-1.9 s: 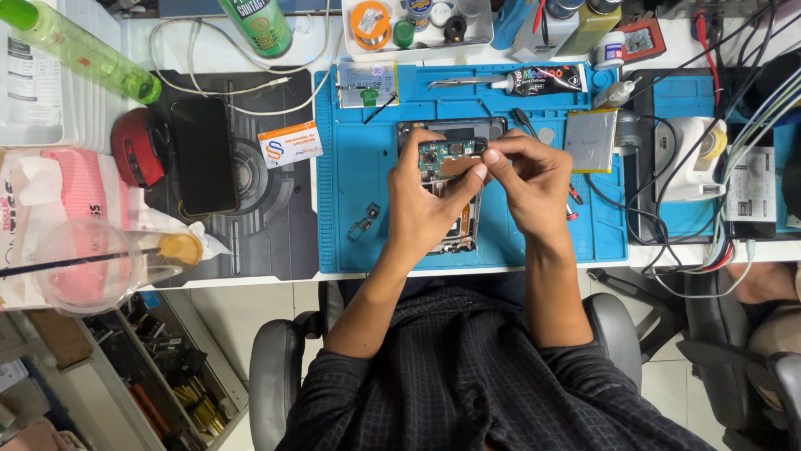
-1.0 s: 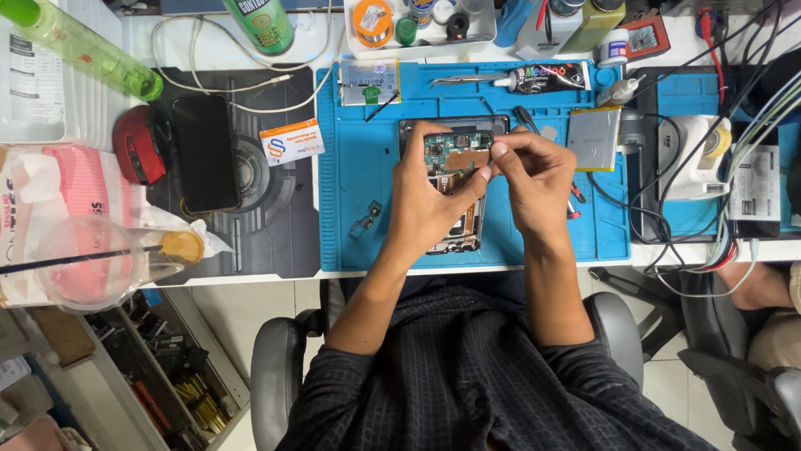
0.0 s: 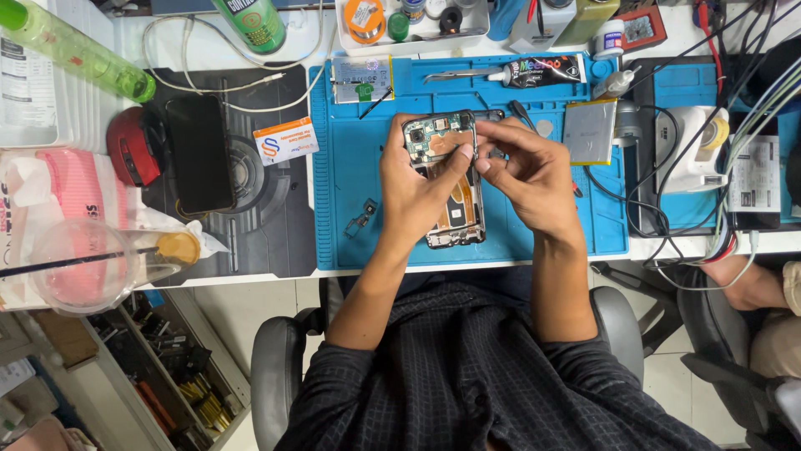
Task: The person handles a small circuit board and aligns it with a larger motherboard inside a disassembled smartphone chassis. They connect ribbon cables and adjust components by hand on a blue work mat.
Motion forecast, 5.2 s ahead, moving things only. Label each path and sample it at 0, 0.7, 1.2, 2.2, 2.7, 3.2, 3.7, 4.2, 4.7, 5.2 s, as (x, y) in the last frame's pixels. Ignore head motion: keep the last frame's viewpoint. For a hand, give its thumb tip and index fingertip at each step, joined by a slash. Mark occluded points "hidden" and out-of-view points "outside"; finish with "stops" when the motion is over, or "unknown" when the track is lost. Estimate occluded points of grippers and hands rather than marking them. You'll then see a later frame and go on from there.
disassembled smartphone chassis: (447, 179) (431, 150) (430, 144) (478, 103) (477, 99) (475, 99) (471, 95) (476, 86) (466, 94) (473, 92)
left hand: (470, 146)/(443, 126) (443, 111)/(416, 97) (441, 112)/(402, 82) (494, 209)/(483, 162) (489, 198)/(477, 161) (478, 181)/(475, 155) (476, 183)/(468, 161) (484, 177)/(487, 152) (482, 179)/(475, 158) (471, 177)/(476, 156)
right hand: (477, 167)/(475, 129) (476, 171)/(467, 146) (477, 172)/(472, 140) (504, 152)/(516, 122) (502, 148)/(514, 118) (497, 146)/(508, 116) (496, 146)/(509, 117) (500, 142)/(513, 114) (496, 147)/(508, 121) (499, 148)/(511, 121)

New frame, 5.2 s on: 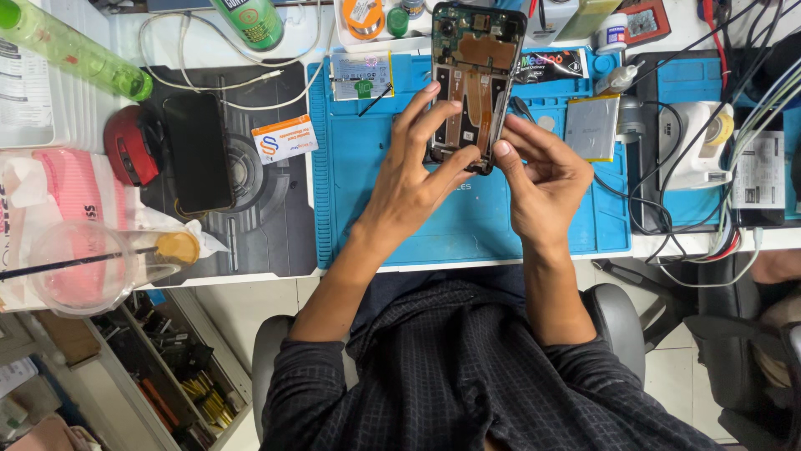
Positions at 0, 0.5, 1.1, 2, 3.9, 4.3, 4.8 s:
disassembled smartphone chassis: (473, 88) (462, 93) (445, 101) (400, 123) (349, 136) (280, 158) (321, 171)
left hand: (471, 174)/(476, 154) (481, 183)/(478, 149) (472, 175)/(475, 156) (366, 132)/(407, 93) (322, 149)/(346, 105) (255, 176)/(274, 127) (289, 184)/(319, 138)
right hand: (500, 145)/(512, 117) (496, 145)/(509, 116) (489, 147)/(497, 112) (544, 157)/(551, 147) (619, 38)/(639, 28) (587, 136)/(608, 121) (516, 100)/(515, 89)

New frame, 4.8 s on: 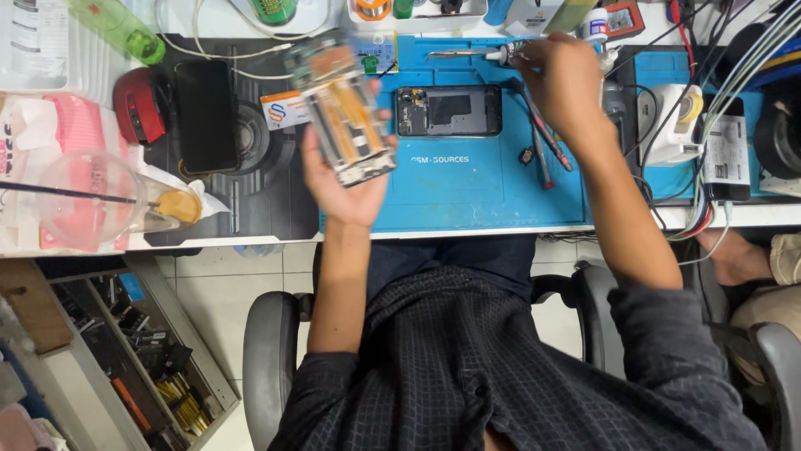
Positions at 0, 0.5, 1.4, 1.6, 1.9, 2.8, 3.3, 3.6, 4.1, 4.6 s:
disassembled smartphone chassis: (343, 110) (443, 73) (455, 52) (461, 49) (461, 48) (459, 49) (460, 53) (461, 56) stops
curved metal tweezers: (464, 54) (487, 54) (555, 53) (507, 123) (500, 125) (494, 127) (492, 128) stops
left hand: (312, 120)/(344, 76) (398, 83)/(467, 71) (405, 78)/(475, 51) (409, 79)/(480, 52) (411, 74)/(483, 50) (409, 74)/(480, 50) (422, 88)/(477, 47) (439, 111)/(477, 50) (441, 113)/(480, 50) (444, 114)/(483, 49)
right hand: (521, 68)/(521, 56) (461, 47)/(464, 34) (561, 89)/(555, 60) (540, 122)/(523, 102) (526, 130)/(509, 112) (511, 128)/(499, 113) (510, 127)/(500, 118) stops

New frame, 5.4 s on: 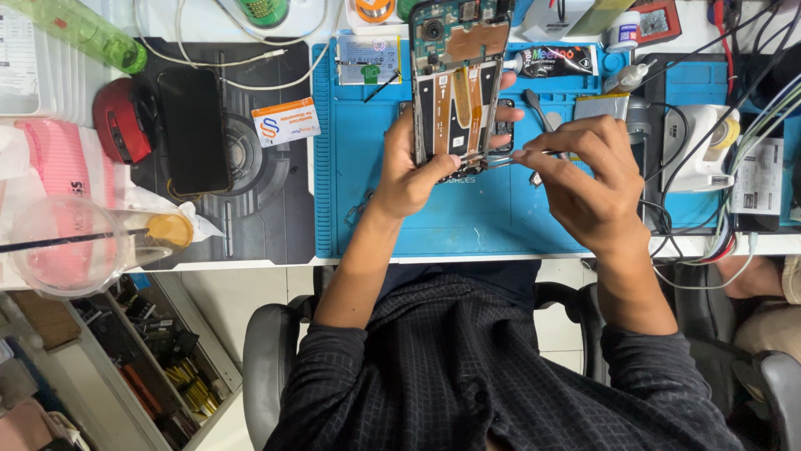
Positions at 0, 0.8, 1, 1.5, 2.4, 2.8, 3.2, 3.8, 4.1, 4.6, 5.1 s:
disassembled smartphone chassis: (456, 85) (448, 91) (450, 90) (446, 90) (477, 106) (487, 114) (493, 118) (483, 113) (483, 112) (462, 106) (459, 106)
curved metal tweezers: (506, 158) (497, 160) (498, 160) (496, 166) (511, 203) (493, 218) (478, 219) (477, 215) (478, 213) (522, 196) (519, 199)
left hand: (456, 157)/(466, 95) (461, 148)/(465, 79) (456, 149)/(468, 83) (439, 158)/(468, 76) (435, 145)/(439, 94) (445, 161)/(446, 96) (444, 167)/(453, 96) (433, 160)/(449, 90) (430, 155)/(450, 91) (414, 134)/(437, 80) (413, 128)/(438, 74)
right hand: (537, 161)/(520, 152) (519, 168)/(506, 160) (519, 166)/(508, 160) (517, 166)/(513, 163) (477, 215)/(488, 171) (462, 231)/(474, 183) (463, 226)/(467, 185) (467, 229)/(451, 184) (477, 230)/(456, 186) (492, 220)/(493, 171) (485, 222)/(487, 170)

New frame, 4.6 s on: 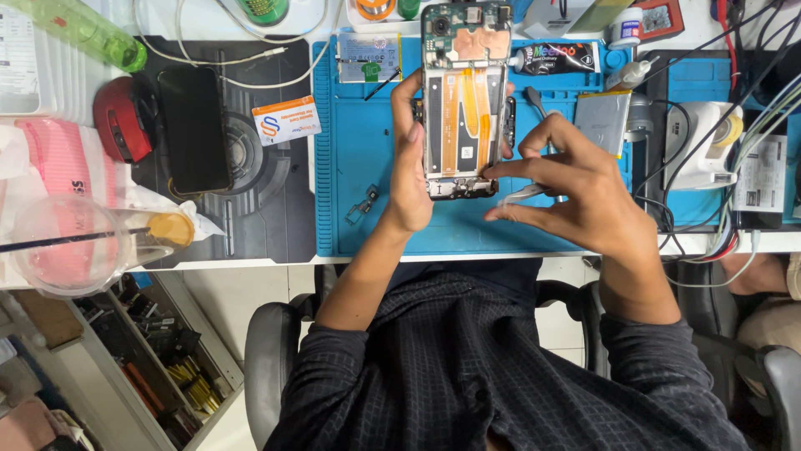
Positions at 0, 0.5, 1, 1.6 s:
curved metal tweezers: (526, 193) (522, 196) (532, 193) (545, 200)
left hand: (415, 131)/(439, 75) (414, 124)/(439, 70) (447, 132)/(429, 73) (485, 176)/(428, 68)
right hand: (495, 218)/(496, 168) (488, 219)/(490, 167) (489, 205)/(501, 148) (493, 211)/(519, 145)

